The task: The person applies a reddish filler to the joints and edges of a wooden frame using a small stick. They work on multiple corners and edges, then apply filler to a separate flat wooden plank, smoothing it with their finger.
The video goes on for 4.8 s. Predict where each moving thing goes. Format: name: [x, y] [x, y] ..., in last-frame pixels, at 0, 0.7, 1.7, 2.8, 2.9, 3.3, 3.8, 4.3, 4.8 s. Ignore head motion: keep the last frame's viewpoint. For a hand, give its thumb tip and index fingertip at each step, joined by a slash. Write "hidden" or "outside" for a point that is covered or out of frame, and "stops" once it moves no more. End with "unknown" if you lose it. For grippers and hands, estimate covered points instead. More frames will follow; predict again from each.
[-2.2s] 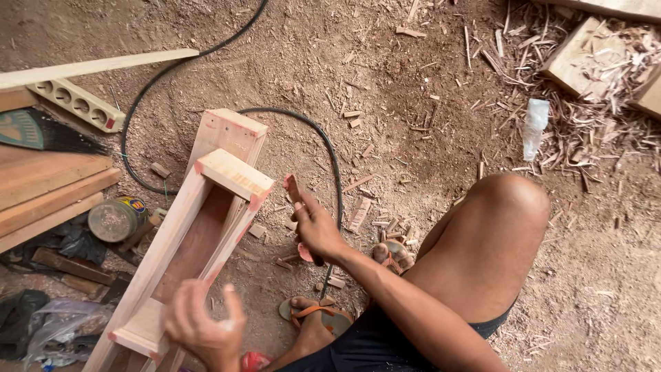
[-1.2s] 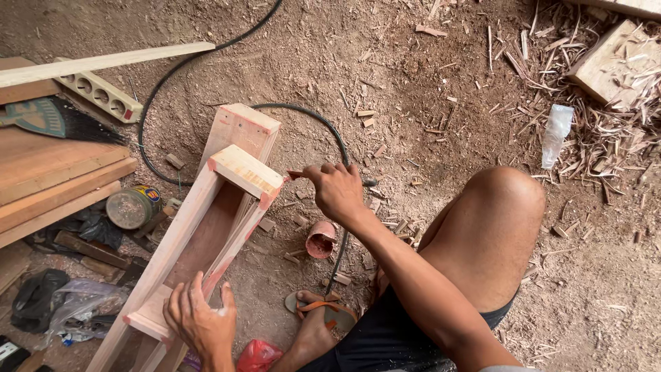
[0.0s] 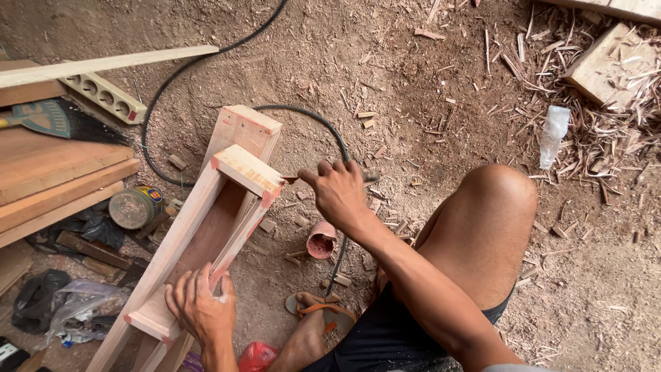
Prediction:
long wooden frame with center divider: [157, 315] [158, 315] [158, 314] [168, 304] [179, 291] [183, 286] [174, 286] [163, 255] [178, 260]
putty knife with dark handle: [328, 178] [315, 161] [310, 186] [392, 170] [404, 164] [387, 155] [380, 150] [380, 149] [370, 116]
left hand: [224, 276]/[208, 265] [224, 274]/[210, 265] [225, 270]/[210, 260] [139, 301]/[129, 298] [129, 306]/[127, 317] [179, 267]/[169, 276] [168, 272]/[166, 278] [181, 235]/[184, 242] [219, 250]/[213, 254]
right hand: [330, 177]/[304, 174] [297, 171]/[301, 179] [308, 174]/[313, 188] [380, 168]/[377, 158] [399, 157]/[395, 136] [379, 142]/[370, 128] [369, 131]/[361, 127] [368, 127]/[362, 126] [361, 111]/[356, 104]

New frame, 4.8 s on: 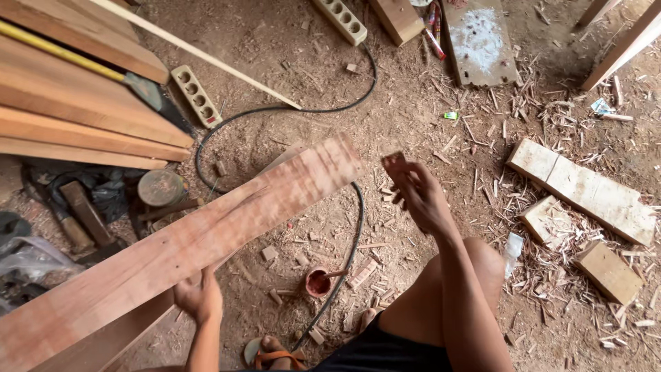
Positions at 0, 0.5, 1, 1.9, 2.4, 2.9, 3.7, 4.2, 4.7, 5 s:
putty knife with dark handle: [405, 184] [366, 153] [363, 152] [377, 141] [367, 154] [368, 163] [369, 173] [372, 178] [371, 183] [373, 188]
left hand: [210, 262]/[198, 265] [268, 190]/[262, 180] [281, 175]/[271, 165] stops
right hand: [402, 177]/[397, 173] [365, 157]/[354, 142] [359, 153]/[344, 142] [369, 142]/[345, 140] [365, 157]/[352, 146] [364, 169]/[352, 152] [367, 179]/[355, 162] [368, 184]/[356, 168] [368, 187]/[356, 171] [371, 193]/[360, 174]

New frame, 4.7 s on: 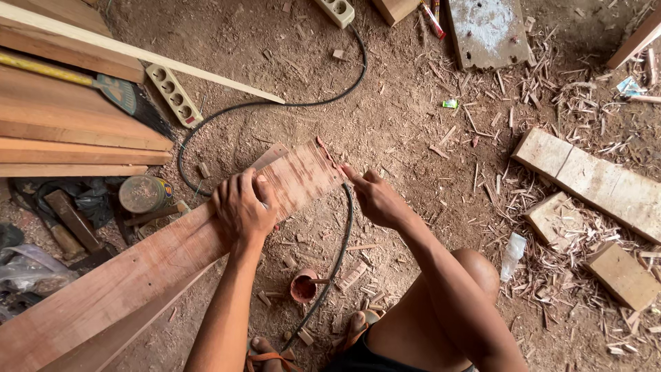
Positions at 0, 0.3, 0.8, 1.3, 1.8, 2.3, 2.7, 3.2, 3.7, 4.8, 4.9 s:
long wooden frame with center divider: [148, 269] [148, 271] [149, 271] [150, 270] [151, 269] [147, 271] [153, 268] [163, 267] [159, 265] [159, 256] [158, 255]
putty knife with dark handle: [359, 183] [361, 188] [364, 198] [358, 187] [370, 183] [375, 131] [385, 140] [404, 167] [402, 176] [378, 161] [381, 169]
left hand: [260, 179]/[252, 171] [261, 179]/[253, 171] [260, 179]/[252, 171] [261, 179]/[254, 171] [263, 179]/[256, 172] [271, 176]/[266, 173] [275, 177]/[268, 168] [281, 175]/[270, 163] [269, 174]/[264, 170] [251, 180]/[245, 171] [251, 178]/[246, 169]
right hand: [355, 188]/[344, 169] [359, 194]/[348, 173] [360, 199]/[351, 175] [359, 198]/[348, 185] [370, 186]/[357, 172] [362, 156]/[345, 138] [364, 154]/[347, 142] [386, 171]/[364, 164] [389, 176]/[373, 171] [352, 168]/[343, 164] [367, 174]/[349, 172]

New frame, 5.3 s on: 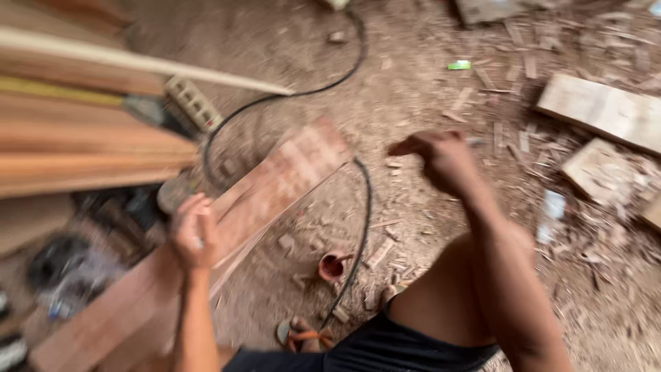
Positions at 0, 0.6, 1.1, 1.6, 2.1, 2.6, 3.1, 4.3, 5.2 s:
long wooden frame with center divider: [181, 253] [174, 269] [69, 263] [71, 323] [175, 281] [182, 284] [184, 282] [178, 283] [179, 286]
putty knife with dark handle: [434, 146] [440, 129] [440, 109] [435, 105] [423, 114] [415, 126] [388, 154] [346, 214] [342, 201]
left hand: [205, 210]/[207, 202] [228, 252]/[215, 205] [80, 255]/outside [46, 349]/[40, 328] [160, 297]/[173, 282] [175, 296]/[202, 286] [183, 286]/[198, 275] [316, 307]/[319, 266] [289, 218]/[278, 201]
right hand: [425, 149]/[390, 152] [437, 127]/[428, 125] [437, 106]/[431, 106] [433, 103]/[425, 102] [423, 115]/[414, 109] [412, 123]/[404, 121] [389, 156]/[380, 154] [346, 204]/[340, 189] [341, 205]/[333, 187]

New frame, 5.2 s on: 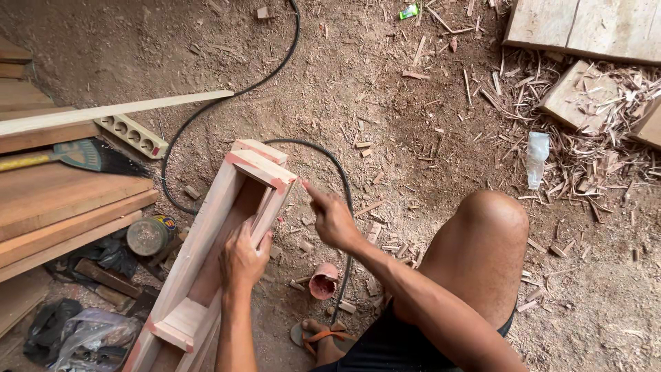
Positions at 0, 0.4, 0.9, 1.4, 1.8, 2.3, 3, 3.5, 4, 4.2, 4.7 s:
putty knife with dark handle: [318, 198] [335, 178] [318, 195] [319, 199] [318, 194] [319, 195] [310, 227] [332, 159] [335, 161] [326, 148] [325, 178]
right hand: [319, 203]/[305, 185] [330, 181]/[300, 174] [318, 200]/[302, 184] [316, 202]/[300, 191] [316, 203]/[299, 189] [312, 203]/[297, 188] [296, 222]/[290, 196] [326, 166]/[310, 167] [331, 166]/[308, 164] [320, 155]/[297, 156] [333, 182]/[319, 179]

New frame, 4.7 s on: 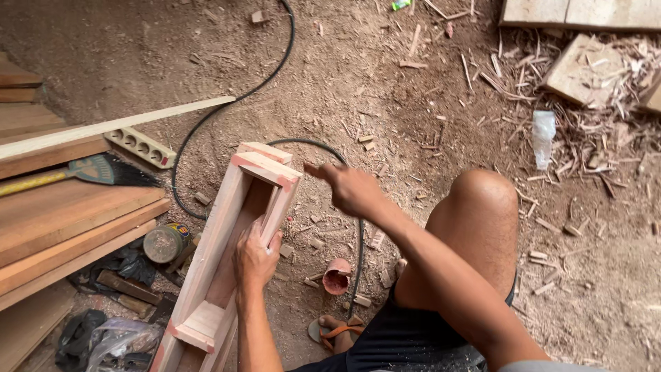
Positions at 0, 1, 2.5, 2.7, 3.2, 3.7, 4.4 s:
putty knife with dark handle: [330, 175] [316, 188] stops
right hand: [338, 177]/[324, 176] [325, 196]/[303, 177] [327, 200]/[308, 180] [326, 189]/[308, 171] [326, 188]/[315, 191] [331, 193]/[314, 179] [328, 187]/[317, 187]

